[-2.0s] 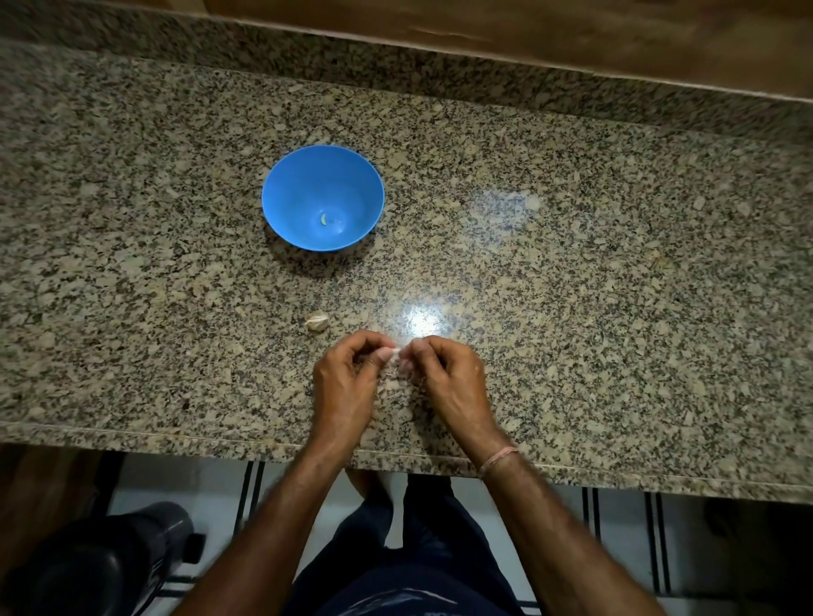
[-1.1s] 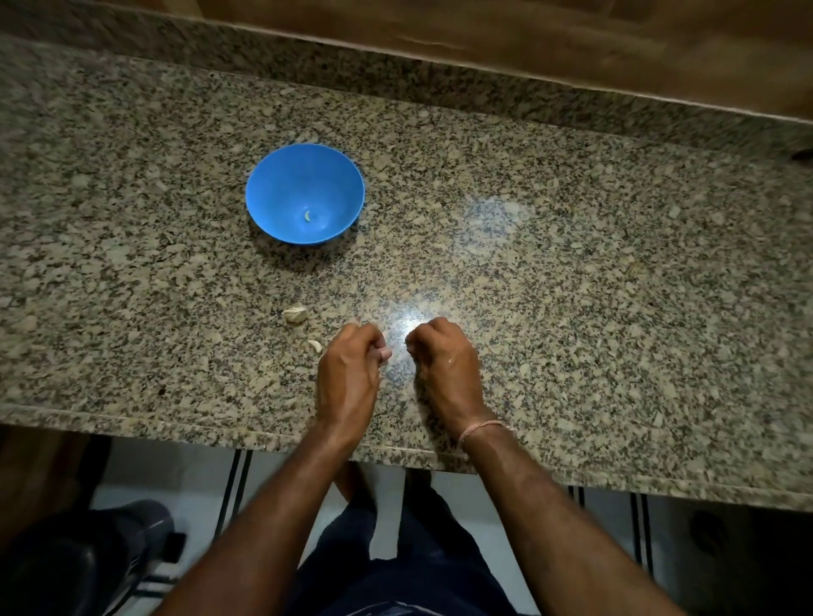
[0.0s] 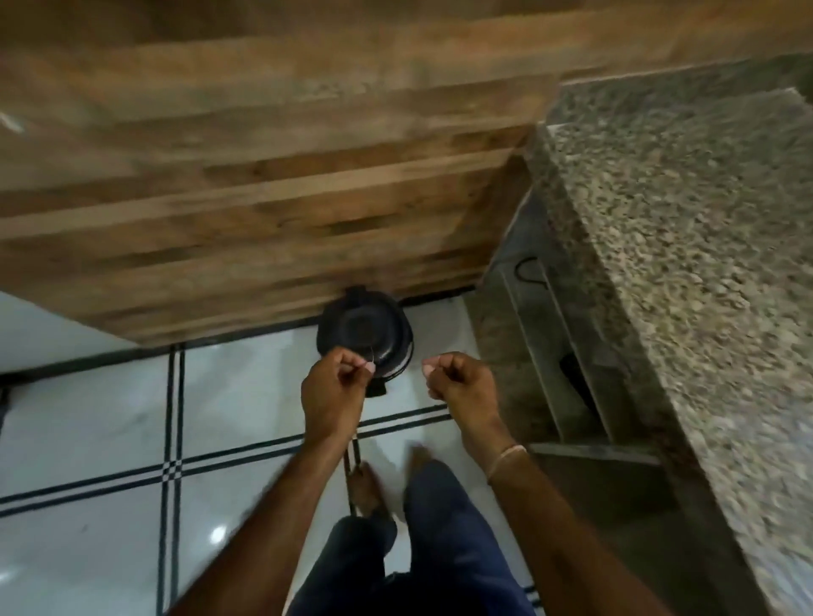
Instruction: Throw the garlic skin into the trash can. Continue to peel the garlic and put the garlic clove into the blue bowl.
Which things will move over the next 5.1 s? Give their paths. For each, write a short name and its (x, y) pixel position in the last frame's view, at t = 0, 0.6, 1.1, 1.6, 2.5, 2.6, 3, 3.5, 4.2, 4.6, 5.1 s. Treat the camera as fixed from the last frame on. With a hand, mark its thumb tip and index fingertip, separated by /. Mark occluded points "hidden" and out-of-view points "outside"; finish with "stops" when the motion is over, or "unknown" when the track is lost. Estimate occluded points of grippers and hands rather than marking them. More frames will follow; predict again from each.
bits of garlic skin: (372, 363) (331, 358) hidden hidden hidden hidden hidden hidden hidden hidden hidden
left hand: (372, 366)/(366, 369) (333, 365)/(332, 363) (356, 337)/(351, 340) (369, 309)/(357, 312) outside outside outside outside outside outside outside
right hand: (430, 372)/(427, 372) (365, 356)/(363, 352) (378, 340)/(375, 345) (395, 310)/(389, 316) outside outside outside outside outside outside outside

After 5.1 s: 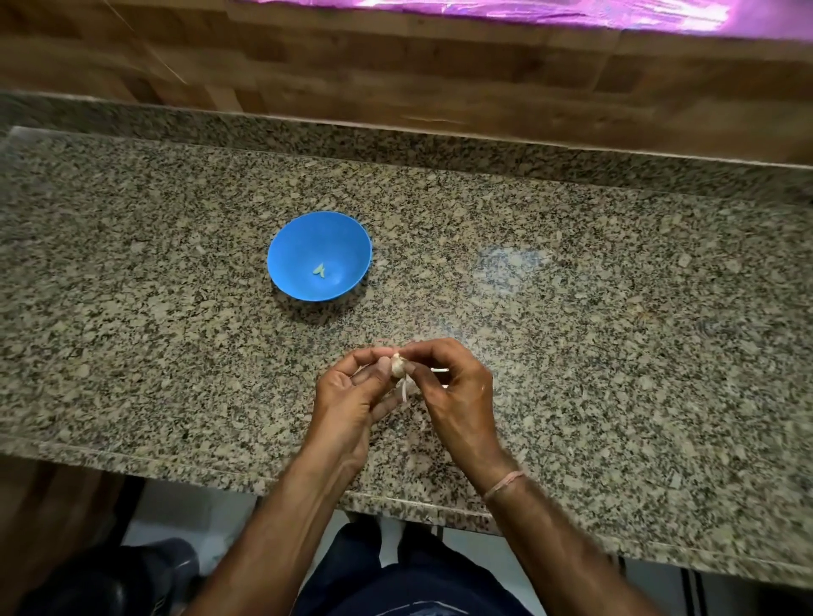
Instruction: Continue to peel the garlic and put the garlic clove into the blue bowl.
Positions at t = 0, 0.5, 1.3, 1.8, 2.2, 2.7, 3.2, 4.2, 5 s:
garlic bulb with stem: (398, 368) (406, 379) (362, 365) stops
small garlic clove: hidden hidden (412, 407) (406, 413) (402, 408) (395, 402) (395, 399) (391, 401) (404, 399)
left hand: (391, 363)/(391, 352) (403, 379)/(404, 364) (372, 381)/(363, 348) (389, 418)/(376, 407) (383, 403)/(382, 401) (391, 392)/(392, 407) (390, 391)/(391, 410) (386, 397)/(388, 426) (400, 395)/(394, 408)
right hand: (403, 360)/(405, 355) (408, 373)/(413, 369) (412, 406)/(417, 403) (406, 409)/(407, 406) (402, 405)/(406, 405) (399, 395)/(399, 418) (401, 392)/(400, 415) (396, 395)/(398, 425) (406, 392)/(406, 420)

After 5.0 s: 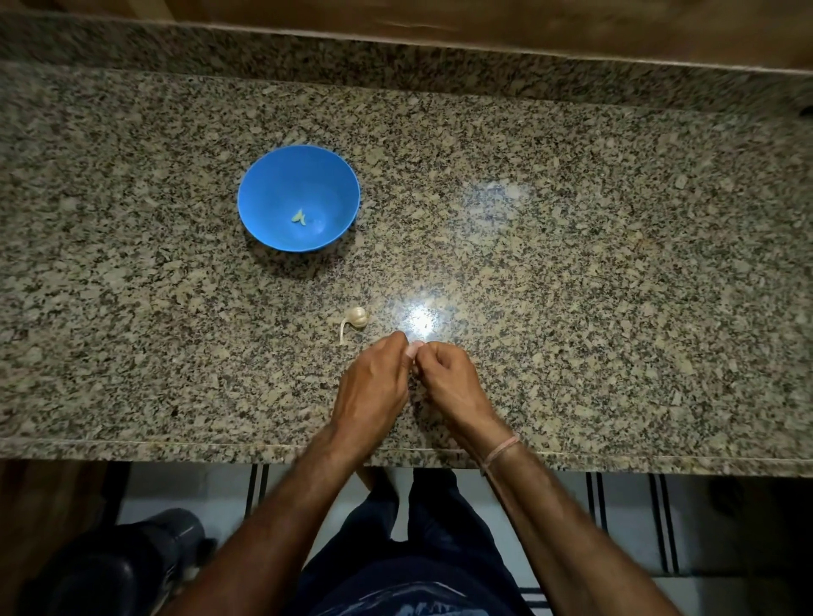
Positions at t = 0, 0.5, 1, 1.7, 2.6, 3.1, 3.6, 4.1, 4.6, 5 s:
left hand: (410, 346)/(405, 360) (399, 343)/(406, 368) (399, 343)/(408, 366) (405, 346)/(404, 343) (402, 357)/(409, 370) (408, 349)/(411, 358) (407, 352)/(409, 349) (404, 358)/(408, 358) (407, 347)/(411, 357) (399, 348)/(401, 341)
right hand: (415, 342)/(419, 371) (411, 343)/(416, 366) (412, 345)/(413, 356) (417, 347)/(419, 344) (418, 357)/(419, 351) (424, 354)/(429, 343) (419, 355)/(419, 341) (419, 360)/(417, 353) (420, 356)/(416, 347) (424, 350)/(425, 342)

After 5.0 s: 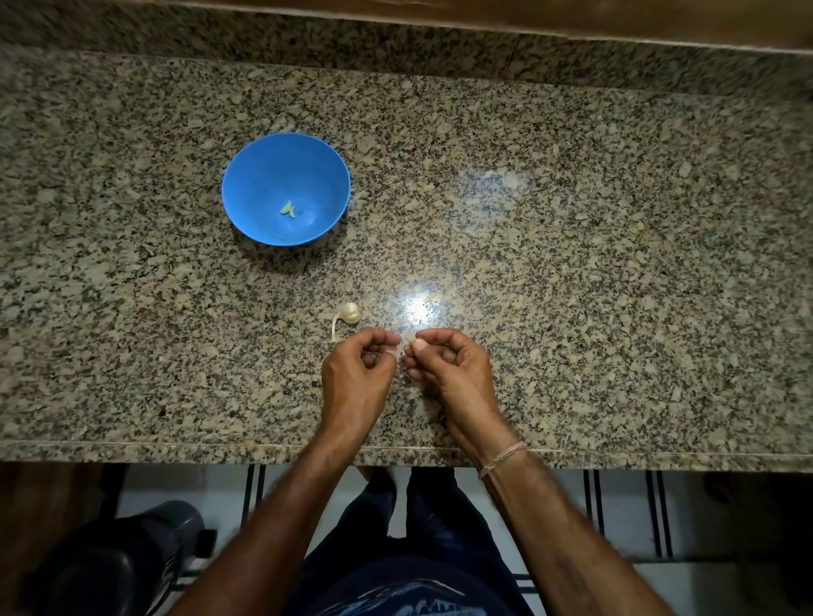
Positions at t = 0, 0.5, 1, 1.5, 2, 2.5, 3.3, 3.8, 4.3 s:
small garlic clove: (413, 343) (399, 345) (401, 348) (407, 349) (404, 347) (403, 349) (392, 345) (394, 349) (400, 342)
left hand: (393, 346)/(394, 338) (392, 339)/(391, 340) (395, 340)/(393, 362) (400, 339)/(403, 359) (398, 337)/(401, 358) (396, 343)/(399, 362) (377, 333)/(383, 352) (384, 342)/(398, 358) (390, 340)/(390, 336)
right hand: (418, 347)/(419, 338) (403, 348)/(405, 344) (408, 341)/(413, 363) (415, 334)/(410, 366) (410, 339)/(408, 370) (409, 334)/(409, 368) (406, 344)/(405, 351) (400, 350)/(399, 347) (405, 344)/(405, 346)

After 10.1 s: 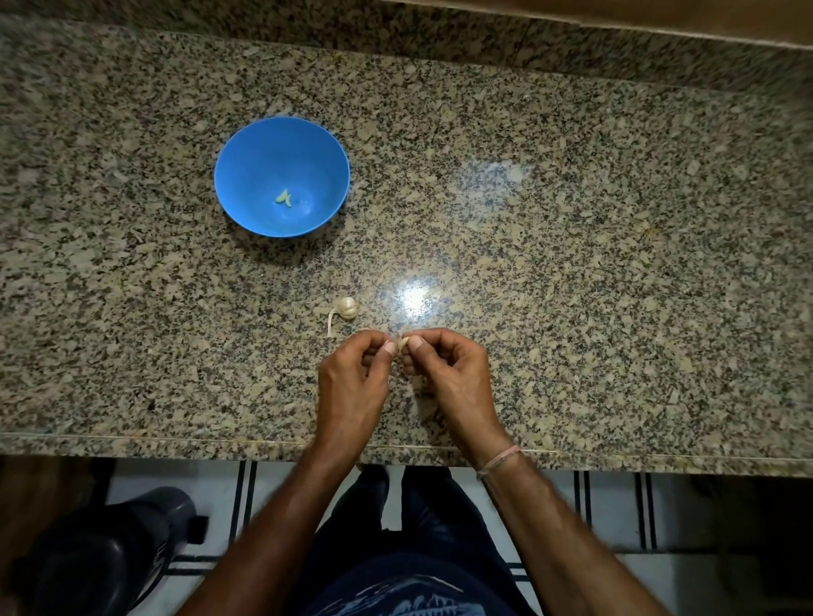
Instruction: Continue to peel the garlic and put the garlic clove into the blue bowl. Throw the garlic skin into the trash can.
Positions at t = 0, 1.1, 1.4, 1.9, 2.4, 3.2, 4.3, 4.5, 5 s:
small garlic clove: (403, 343) (396, 351) (397, 350) (399, 340) (403, 336) (407, 334) (335, 369) hidden hidden
bits of garlic skin: hidden hidden hidden hidden hidden hidden (400, 341) (394, 343) (376, 344)
left hand: (389, 344)/(391, 342) (391, 349)/(399, 367) (387, 344)/(399, 361) (393, 341)/(409, 349) (400, 334)/(405, 347) (400, 335)/(397, 327) (402, 347)/(400, 338) (388, 343)/(393, 341) (373, 340)/(372, 336)
right hand: (414, 343)/(410, 340) (402, 345)/(402, 353) (404, 354)/(403, 346) (412, 343)/(405, 334) (412, 332)/(412, 330) (414, 336)/(414, 329) (444, 351)/(442, 321) (427, 357)/(427, 318) (417, 335)/(415, 336)

